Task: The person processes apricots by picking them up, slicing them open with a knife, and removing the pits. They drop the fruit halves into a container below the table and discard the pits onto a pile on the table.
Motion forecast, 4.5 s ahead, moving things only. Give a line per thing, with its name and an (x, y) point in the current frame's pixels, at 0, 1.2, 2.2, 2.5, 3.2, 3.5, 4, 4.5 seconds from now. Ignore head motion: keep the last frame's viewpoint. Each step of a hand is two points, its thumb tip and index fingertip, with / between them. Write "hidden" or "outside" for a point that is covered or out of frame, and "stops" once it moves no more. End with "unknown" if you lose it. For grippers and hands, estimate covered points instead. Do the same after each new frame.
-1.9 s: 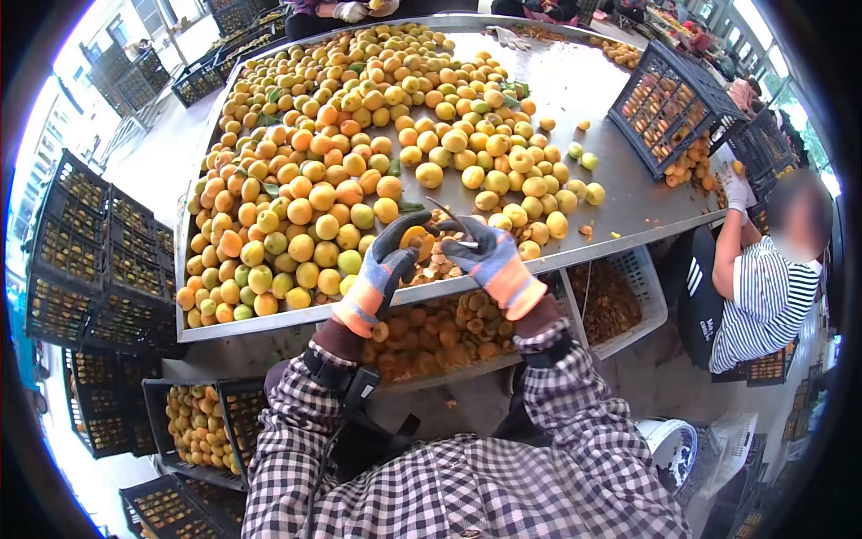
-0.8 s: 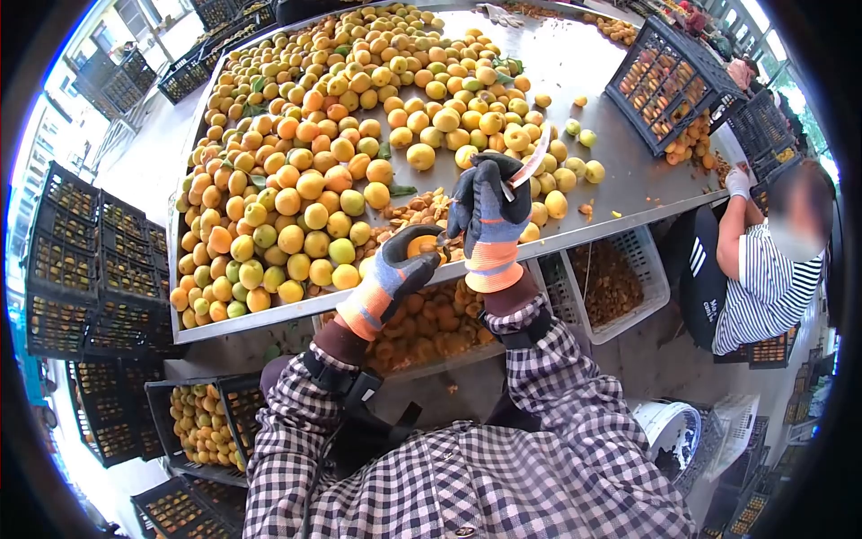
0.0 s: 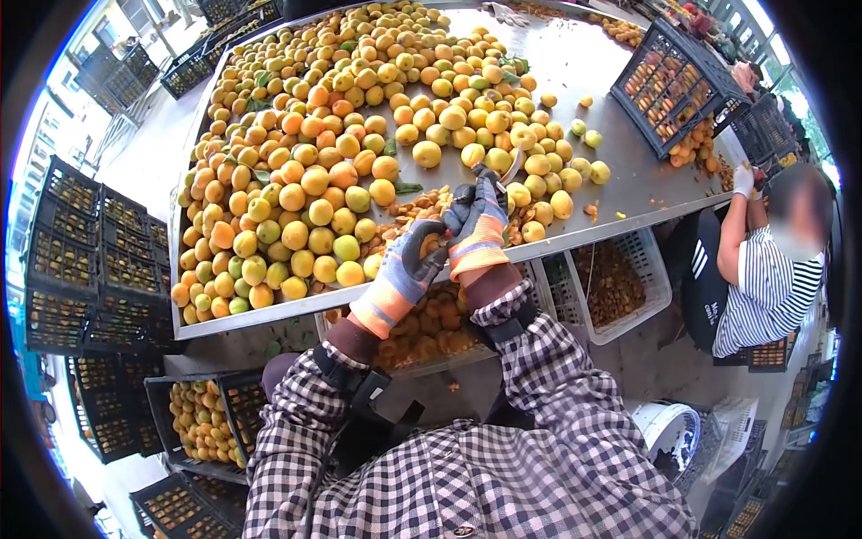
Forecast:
curved pitting knife: (496, 189) (511, 152) (424, 213) (413, 215) (416, 227) (413, 224) hidden hidden
cut orange apricot: (431, 245) (446, 321) hidden hidden hidden hidden hidden hidden
yellow apricot: (382, 193) (382, 193) (390, 204) (389, 212) (390, 221) (389, 217) (399, 219) (400, 223)
left hand: (443, 253)/(444, 229) (443, 262)/(451, 251) (393, 225)/(388, 181) (399, 234)/(392, 189) (404, 247)/(397, 200) (383, 219)/(401, 199) (388, 218)/(425, 217) (396, 225)/(426, 218)
right hand: (490, 168)/(477, 188) (480, 160)/(488, 146) (428, 238)/(428, 219) (426, 250)/(427, 228) (424, 258)/(419, 235) (415, 257)/(416, 238) (408, 256)/(413, 236) (407, 257)/(408, 242)

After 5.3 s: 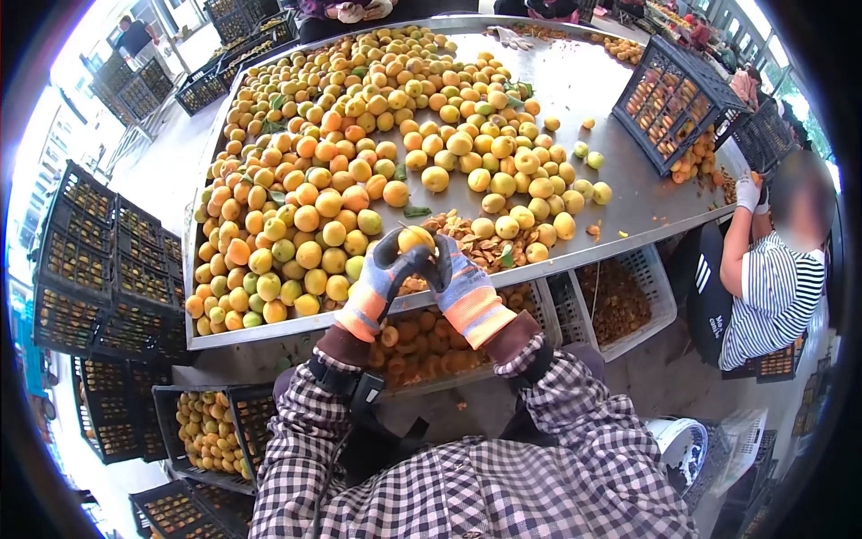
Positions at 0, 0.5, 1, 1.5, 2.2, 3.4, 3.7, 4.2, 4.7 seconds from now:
curved pitting knife: (435, 253) (446, 240) (457, 225) (488, 207) (525, 197) (518, 198) (515, 212) (490, 231) (568, 199)
yellow apricot: (416, 243) (410, 242) (409, 250) (421, 256) (446, 273) (443, 272) (445, 271) (445, 274) (444, 261)
left hand: (423, 248)/(427, 238) (419, 246)/(420, 231) (409, 253)/(421, 223) (431, 266)/(439, 241) (459, 283)/(460, 262) (458, 281)/(457, 257) (459, 280)/(460, 256) (457, 276)/(459, 253) (457, 222)/(440, 219)
right hand: (425, 269)/(432, 243) (419, 274)/(417, 246) (438, 253)/(442, 220) (465, 227)/(462, 210) (490, 205)/(489, 194) (505, 183)/(491, 190) (506, 195)/(491, 202) (492, 205)/(481, 213) (565, 179)/(548, 177)

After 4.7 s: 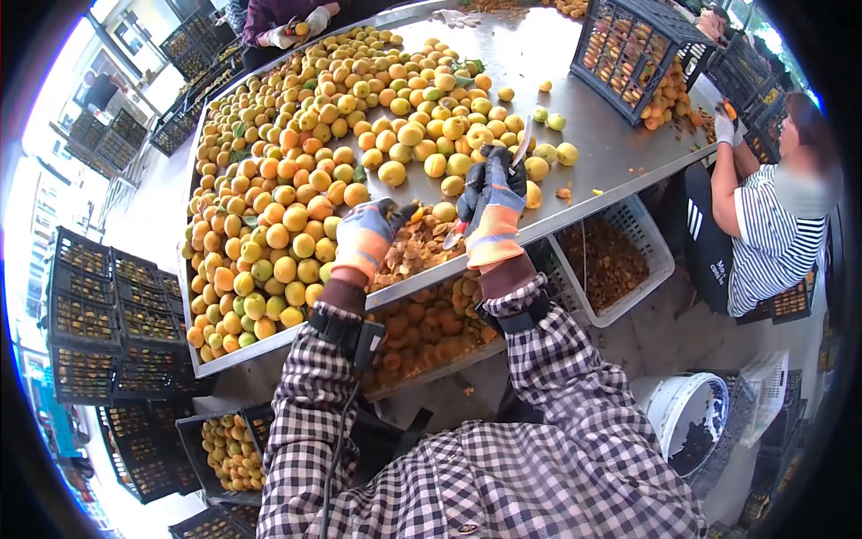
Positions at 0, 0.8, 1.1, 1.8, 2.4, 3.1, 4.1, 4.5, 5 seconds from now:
curved pitting knife: (509, 167) (532, 171) (531, 177) (519, 175) (506, 173) (422, 197) (405, 215) (381, 243) (378, 255)
yellow apricot: (398, 253) (392, 232) (424, 315) hidden hidden hidden hidden hidden hidden
red-blushed apricot: (337, 193) (337, 193) (337, 193) (337, 193) (338, 204) (341, 225) (343, 239) (341, 244) (344, 249)
left hand: (409, 213)/(395, 212) (383, 236)/(383, 232) (410, 324)/(412, 317) (381, 311)/(379, 297) (326, 207)/(314, 198) (356, 251)/(336, 206) (362, 250)/(348, 221) (357, 262)/(342, 215) (359, 271)/(350, 225)
right hand: (500, 148)/(483, 150) (521, 153)/(506, 155) (519, 157)/(510, 168) (509, 163)/(492, 166) (495, 162)/(480, 169) (413, 231)/(407, 221) (396, 232)/(406, 215) (389, 268)/(389, 251) (383, 279)/(382, 268)

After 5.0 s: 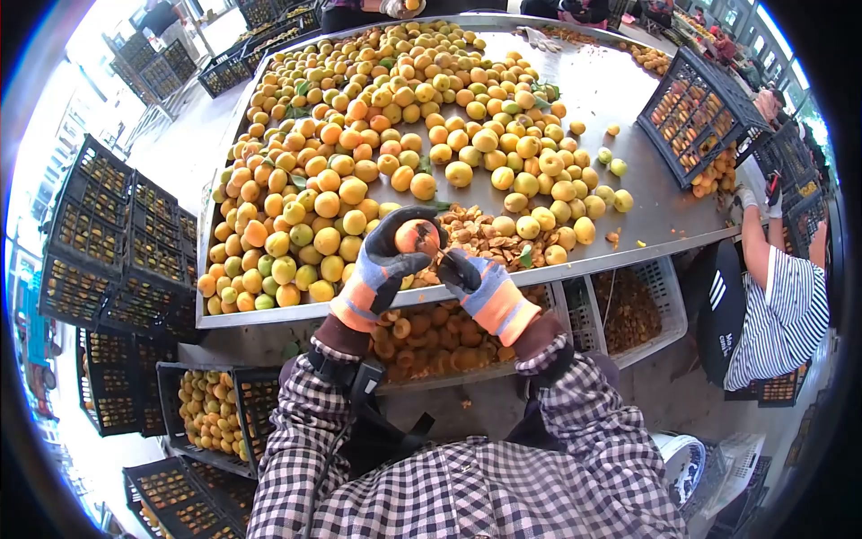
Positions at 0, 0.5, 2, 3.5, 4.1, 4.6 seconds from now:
curved pitting knife: (442, 252) (440, 253) (441, 254) hidden (484, 365) (502, 367)
red-blushed apricot: (418, 239) (416, 237) (426, 239) (468, 406) (431, 346) (438, 358)
left hand: (433, 265)/(430, 215) (419, 253)/(431, 223) (418, 236)/(439, 242) (447, 395)/(466, 379) (428, 348)/(440, 341) (446, 361)/(450, 348)
right hand: (442, 278)/(442, 267) (435, 282)/(435, 261) (436, 278)/(441, 259) (460, 404)/(482, 366) (479, 323)/(475, 335) (489, 343)/(489, 350)

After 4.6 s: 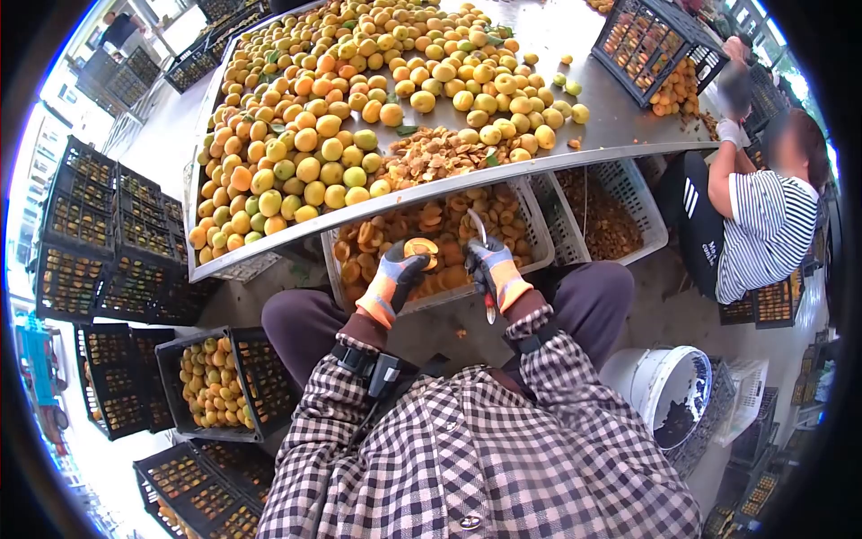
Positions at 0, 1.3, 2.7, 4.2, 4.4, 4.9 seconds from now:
curved pitting knife: (485, 263) (489, 106) (527, 117) (488, 115) (469, 117) (431, 115)
red-blushed apricot: (420, 252) (429, 131) (450, 249) hidden hidden hidden
greenish-yellow apricot: hidden hidden hidden (402, 111) (409, 121) (412, 135)
left hand: (428, 255)/(431, 245) (443, 137)/(439, 120) (455, 241)/(459, 234) (408, 125)/(398, 99) (421, 143)/(406, 105) (421, 155)/(414, 117)
right hand: (468, 241)/(469, 248) (485, 85)/(474, 89) (514, 115)/(506, 113) (472, 130)/(470, 125) (444, 139)/(450, 121) (417, 139)/(429, 129)

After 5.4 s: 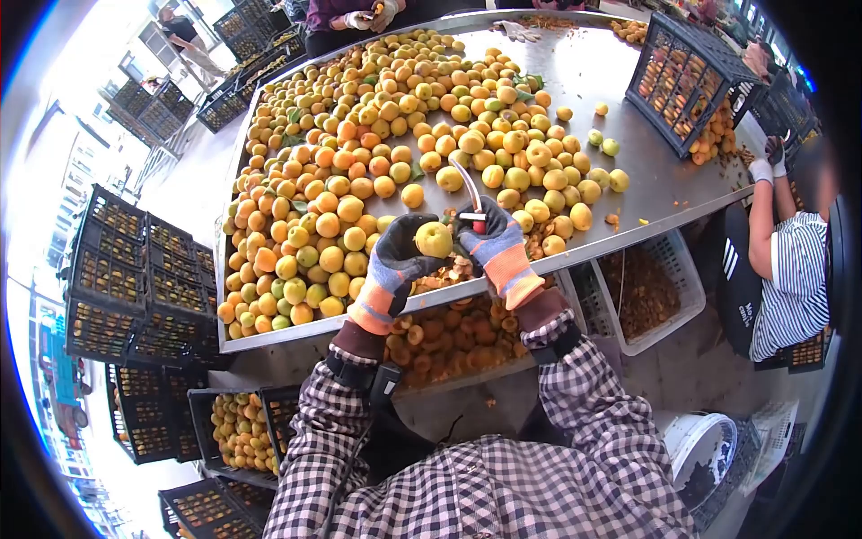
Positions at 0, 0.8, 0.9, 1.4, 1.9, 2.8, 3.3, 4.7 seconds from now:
curved pitting knife: (475, 202) (448, 245) (447, 246) (444, 254) (445, 247) (453, 250) (451, 254) (441, 243)
greenish-yellow apricot: (434, 240) (413, 238) (413, 238) (417, 242) (418, 240) (431, 243) (430, 242) (422, 233)
left hand: (437, 261)/(427, 219) (432, 261)/(420, 215) (432, 262)/(420, 217) (433, 263)/(427, 224) (420, 245)/(434, 225) (427, 246)/(444, 235) (417, 236)/(442, 239) (424, 237)/(435, 223)
right hand: (457, 232)/(459, 216) (466, 272)/(463, 244) (462, 274)/(460, 249) (451, 278)/(450, 259) (445, 277)/(445, 253) (441, 273)/(445, 259) stops

